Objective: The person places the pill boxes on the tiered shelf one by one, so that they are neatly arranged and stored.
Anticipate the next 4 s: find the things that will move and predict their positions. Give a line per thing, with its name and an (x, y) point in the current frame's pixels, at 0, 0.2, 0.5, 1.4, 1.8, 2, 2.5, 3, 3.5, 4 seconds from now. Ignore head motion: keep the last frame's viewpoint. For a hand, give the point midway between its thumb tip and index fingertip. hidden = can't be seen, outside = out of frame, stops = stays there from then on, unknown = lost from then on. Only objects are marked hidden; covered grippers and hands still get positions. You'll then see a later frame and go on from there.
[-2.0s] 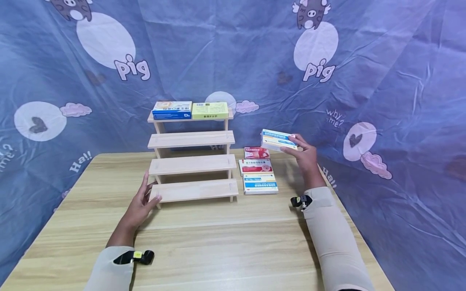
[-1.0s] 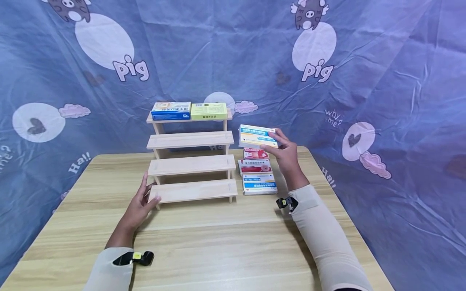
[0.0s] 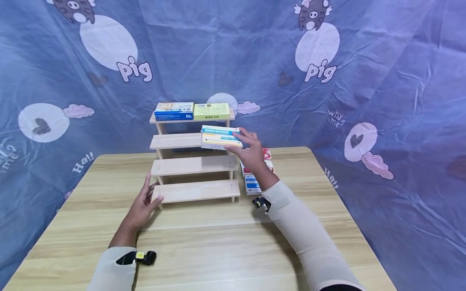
white, blue and yellow pill box: (221, 137) (212, 137) (196, 138) (175, 138) stops
right hand: (233, 140) (224, 140) (207, 139) (184, 138) (181, 138) (181, 138) (181, 137) (181, 136) (187, 139) (202, 143)

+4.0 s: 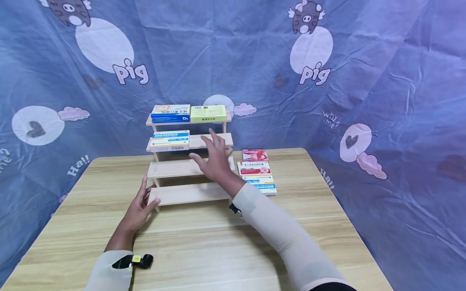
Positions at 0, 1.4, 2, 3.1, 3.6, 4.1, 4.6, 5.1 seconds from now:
right hand: (198, 145) (242, 162) (255, 171) (274, 183) (276, 187) stops

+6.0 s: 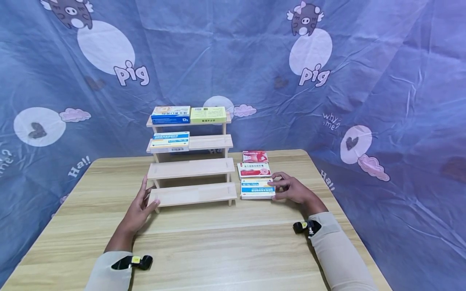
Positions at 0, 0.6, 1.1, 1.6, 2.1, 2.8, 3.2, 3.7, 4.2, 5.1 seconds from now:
white, blue and yellow pill box: (258, 189) (259, 185) (260, 178) (260, 163) (253, 145) (229, 140) (220, 139) (214, 138) (211, 140) (210, 140)
right hand: (276, 192) (278, 188) (278, 181) (279, 167) (273, 150) (248, 142) (238, 141) (233, 140) (230, 141) (228, 141)

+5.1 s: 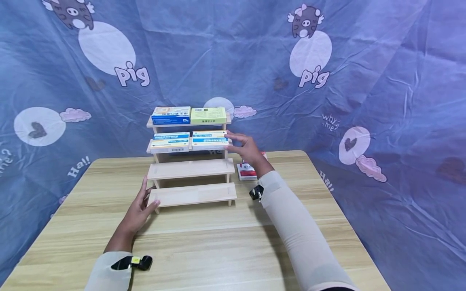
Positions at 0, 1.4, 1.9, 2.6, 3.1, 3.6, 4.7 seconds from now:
right hand: (228, 141) (261, 149) (267, 158) (269, 166) (267, 170) (267, 174) (268, 175)

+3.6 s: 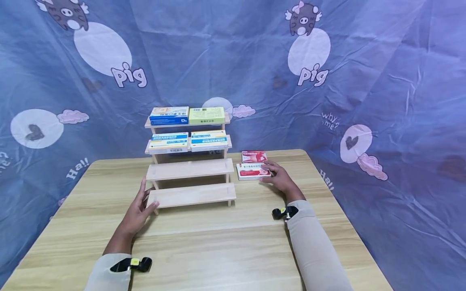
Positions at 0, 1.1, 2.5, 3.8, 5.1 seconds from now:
large white and red pill box: (253, 171) (253, 172) (253, 164) (256, 149) (200, 150)
right hand: (266, 173) (268, 175) (270, 168) (274, 155) (219, 155)

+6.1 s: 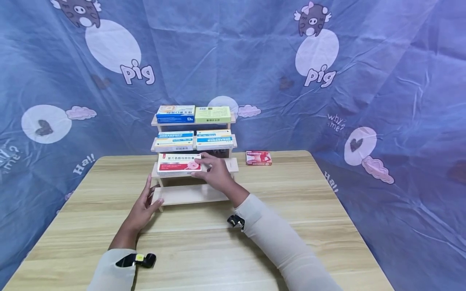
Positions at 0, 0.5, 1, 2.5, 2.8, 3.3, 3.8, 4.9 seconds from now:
right hand: (196, 168) (192, 168) (191, 169) (214, 170) (223, 170) (241, 167) (254, 162) (266, 154)

